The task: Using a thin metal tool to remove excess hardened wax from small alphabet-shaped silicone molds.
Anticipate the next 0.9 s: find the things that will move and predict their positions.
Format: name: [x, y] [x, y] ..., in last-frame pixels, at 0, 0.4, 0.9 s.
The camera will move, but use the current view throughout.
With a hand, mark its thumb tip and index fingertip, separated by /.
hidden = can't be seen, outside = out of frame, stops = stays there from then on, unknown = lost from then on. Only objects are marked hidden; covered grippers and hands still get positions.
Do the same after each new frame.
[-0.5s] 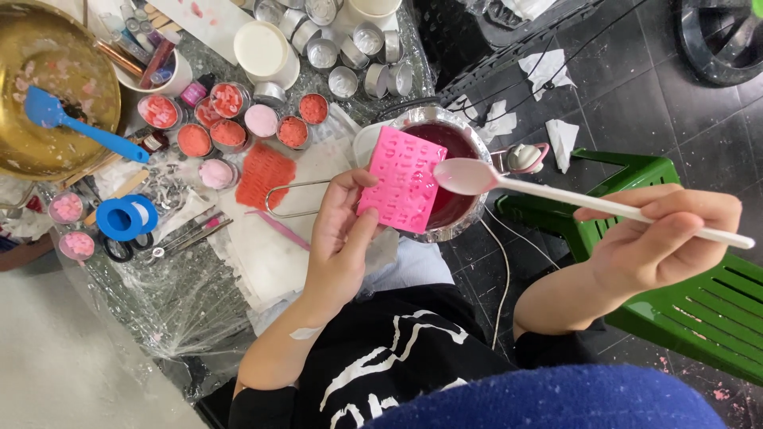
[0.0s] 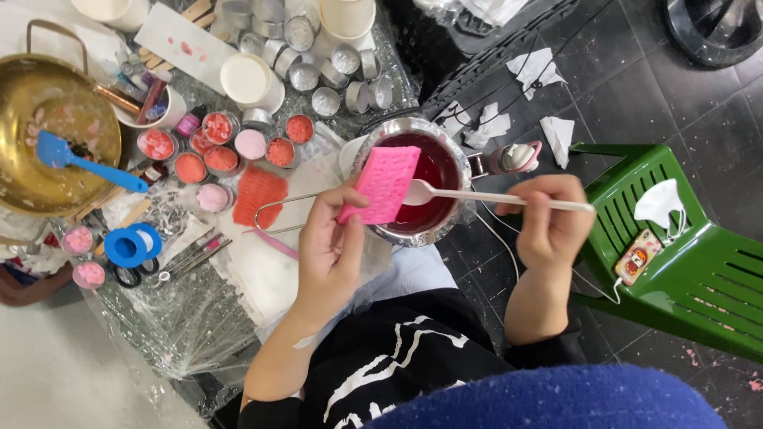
long white plastic spoon: [497, 198] [479, 178] [472, 172]
left hand: [360, 219]/[362, 202] [357, 214]/[350, 191] [355, 211]/[347, 193]
right hand: [542, 189]/[534, 189] [506, 174]/[506, 166] [512, 173]/[504, 162]

